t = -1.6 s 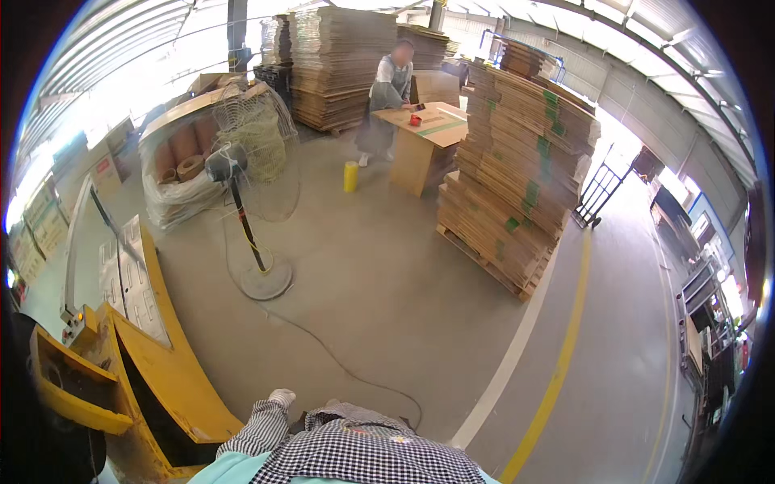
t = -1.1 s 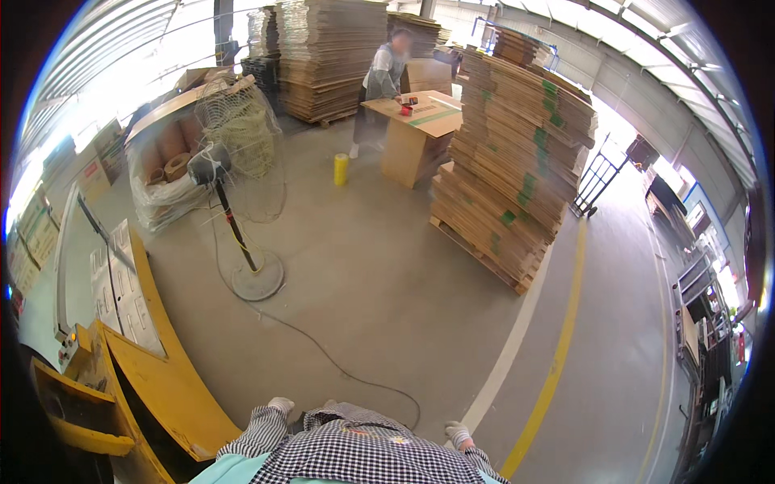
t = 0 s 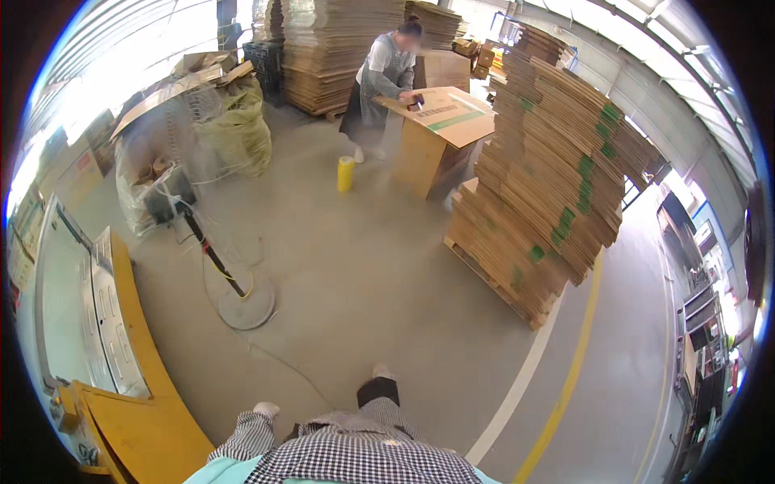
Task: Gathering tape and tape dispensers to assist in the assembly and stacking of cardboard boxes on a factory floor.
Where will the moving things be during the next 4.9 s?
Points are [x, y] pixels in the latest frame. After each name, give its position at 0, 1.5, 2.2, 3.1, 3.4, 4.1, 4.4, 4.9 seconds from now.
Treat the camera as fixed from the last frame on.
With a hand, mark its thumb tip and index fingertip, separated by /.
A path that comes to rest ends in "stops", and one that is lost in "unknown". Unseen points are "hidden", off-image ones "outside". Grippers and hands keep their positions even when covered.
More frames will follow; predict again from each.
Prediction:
left hand: [280, 411]/[279, 413] [324, 268]/[322, 274] [285, 227]/[282, 230] [276, 160]/[273, 162] [284, 146]/[282, 149] [289, 123]/[288, 127] [284, 125]/[283, 129] [263, 147]/[262, 151]
right hand: [433, 448]/[432, 448] [448, 251]/[446, 254] [407, 211]/[407, 215] [370, 139]/[372, 142] [369, 128]/[370, 131] [349, 138]/[352, 143] [343, 138]/[346, 143] [351, 157]/[352, 164]

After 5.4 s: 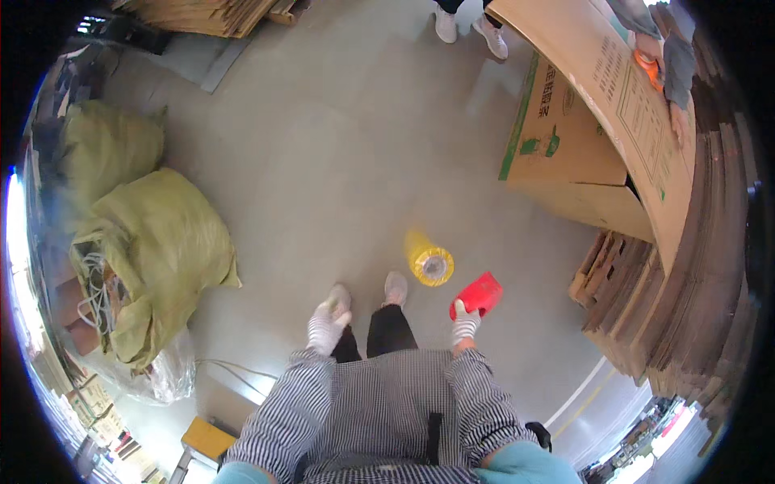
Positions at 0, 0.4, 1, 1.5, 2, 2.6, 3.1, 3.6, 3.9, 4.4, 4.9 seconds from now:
red tape dispenser: [477, 295] [474, 268] [309, 293] [335, 294] [313, 308] [309, 306] [314, 306] [318, 305] [314, 313] [280, 322] [187, 396]
stack of yellow tape rolls: [427, 259] [429, 259] [301, 302] [234, 301] [229, 303] [214, 318] stops
single yellow tape roll: hidden hidden hidden hidden hidden hidden hidden hidden [226, 315] [205, 341] [159, 437]
left hand: [347, 315]/[335, 299] [429, 269]/[408, 247] [290, 319]/[284, 311] [228, 313]/[220, 317] [225, 307]/[226, 310] [228, 330]/[220, 330] [239, 336]/[235, 329] [234, 331]/[238, 334] [225, 314]/[226, 311] [198, 336]/[204, 333] [158, 446]/[164, 420]
right hand: [454, 298]/[464, 295] [457, 274]/[466, 271] [304, 319]/[305, 308] [333, 319]/[336, 306] [314, 331]/[316, 320] [309, 332]/[312, 317] [315, 332]/[317, 317] [316, 330]/[321, 315] [310, 336]/[315, 326] [272, 342]/[278, 332] [186, 428]/[188, 404]

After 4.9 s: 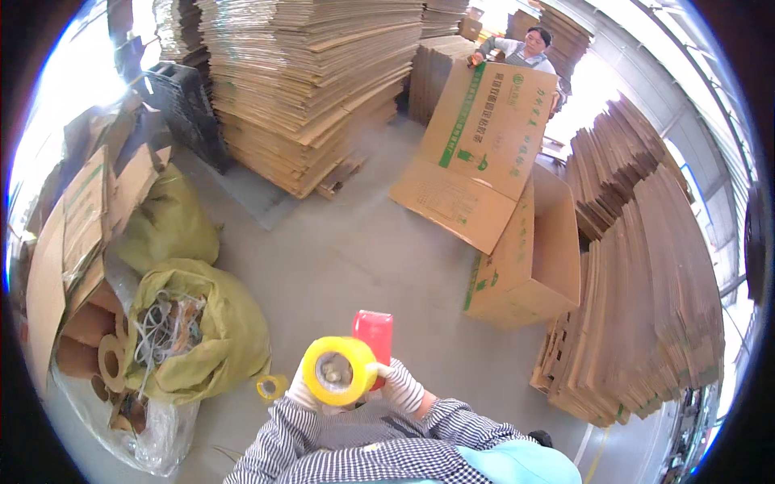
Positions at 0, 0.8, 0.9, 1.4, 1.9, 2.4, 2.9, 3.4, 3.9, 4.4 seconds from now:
red tape dispenser: [374, 340] [433, 331] [419, 343] [421, 360] [426, 363] [433, 352] [375, 389] [382, 388] [377, 393] [371, 402]
single yellow tape roll: [339, 370] [371, 363] [363, 374] [359, 381] [380, 397] [351, 424] [364, 448] [364, 452] [360, 454] [351, 462]
left hand: [350, 366]/[359, 348] [324, 356]/[323, 349] [331, 372]/[328, 360] [359, 406]/[362, 376] [387, 429]/[386, 398] [322, 430]/[344, 408] [331, 412]/[336, 405] [345, 460]/[345, 446] [335, 455]/[331, 447] [329, 456]/[330, 448]
right hand: [371, 362]/[360, 358] [426, 360]/[403, 333] [404, 375]/[389, 346] [397, 387]/[399, 370] [406, 411]/[397, 376] [419, 369]/[416, 351] [399, 426]/[368, 402] [393, 427]/[368, 397] [383, 432]/[366, 407] [376, 438]/[361, 417]

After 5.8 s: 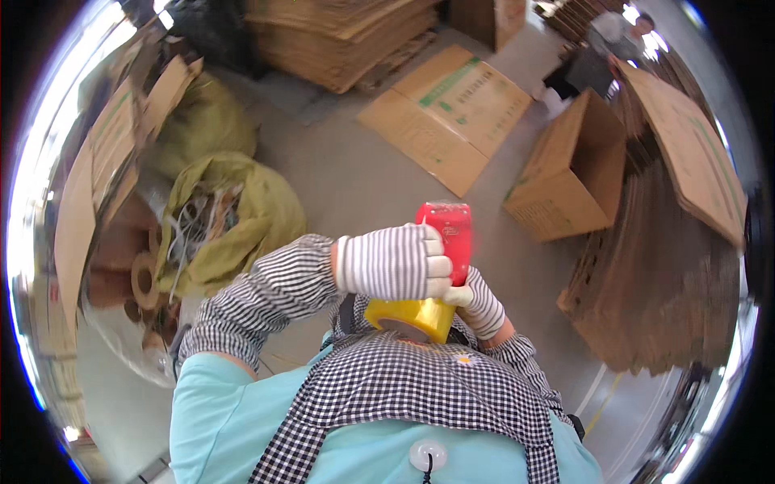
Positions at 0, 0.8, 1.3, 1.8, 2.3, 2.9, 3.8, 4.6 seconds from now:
red tape dispenser: [448, 236] [573, 308] [498, 455] [463, 463] [459, 475] outside outside hidden
single yellow tape roll: [412, 315] [544, 297] [495, 418] [539, 433] [578, 444] [577, 451] outside outside
left hand: [434, 289]/[438, 285] [606, 318]/[603, 314] [492, 409]/[506, 410] [546, 431]/[545, 428] [584, 441]/[580, 437] [581, 448]/[577, 445] outside outside
right hand: [446, 291]/[430, 261] [557, 313]/[557, 298] [493, 451]/[496, 435] [462, 463]/[458, 455] [464, 473]/[454, 469] outside/[470, 481] outside outside

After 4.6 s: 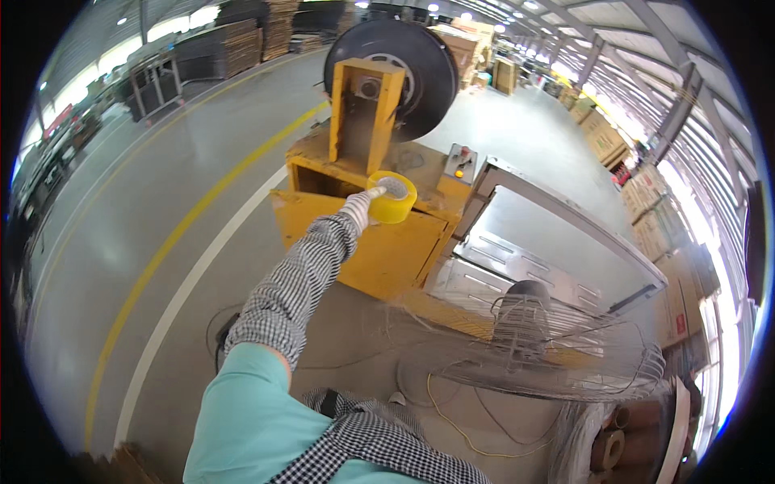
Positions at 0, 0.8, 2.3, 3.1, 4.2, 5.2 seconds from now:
single yellow tape roll: [390, 197] [423, 185] hidden hidden hidden hidden
left hand: [383, 188]/[378, 194] [382, 199]/[372, 186] outside unknown
right hand: [467, 440]/[472, 442] outside outside outside unknown

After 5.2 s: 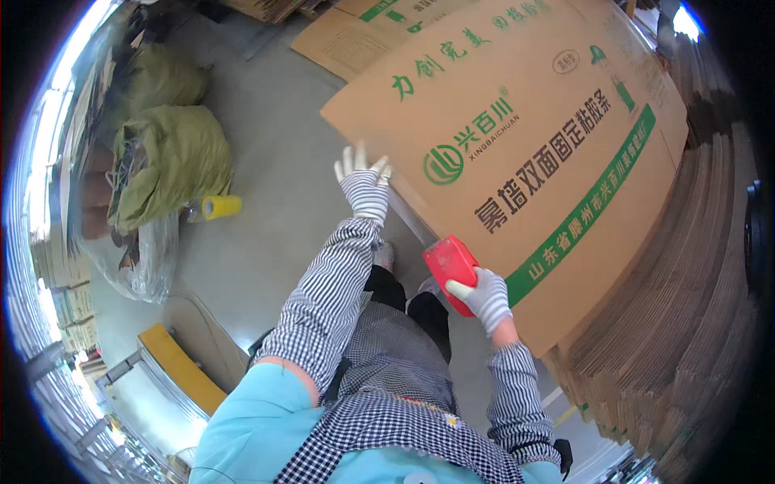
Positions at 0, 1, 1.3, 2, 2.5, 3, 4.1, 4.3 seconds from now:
red tape dispenser: [454, 273] [526, 334] [573, 312] [547, 309] [527, 395] [542, 403] [519, 236] [510, 225]
flattened printed cardboard box: [533, 151] [515, 153] [554, 154] [554, 154] [556, 89] [606, 113] stops
left hand: [390, 170]/[385, 162] [358, 158]/[358, 163] [440, 202]/[420, 182] [471, 370]/[474, 361] [498, 218]/[497, 205] [498, 220]/[499, 224] [436, 142]/[441, 143] [444, 142]/[435, 131]
right hand: [449, 287]/[466, 279] [517, 349]/[532, 348] [551, 323]/[573, 323] [538, 320]/[548, 311] [521, 406]/[523, 394] [534, 417]/[538, 400] [522, 247]/[533, 236] [507, 229]/[523, 232]

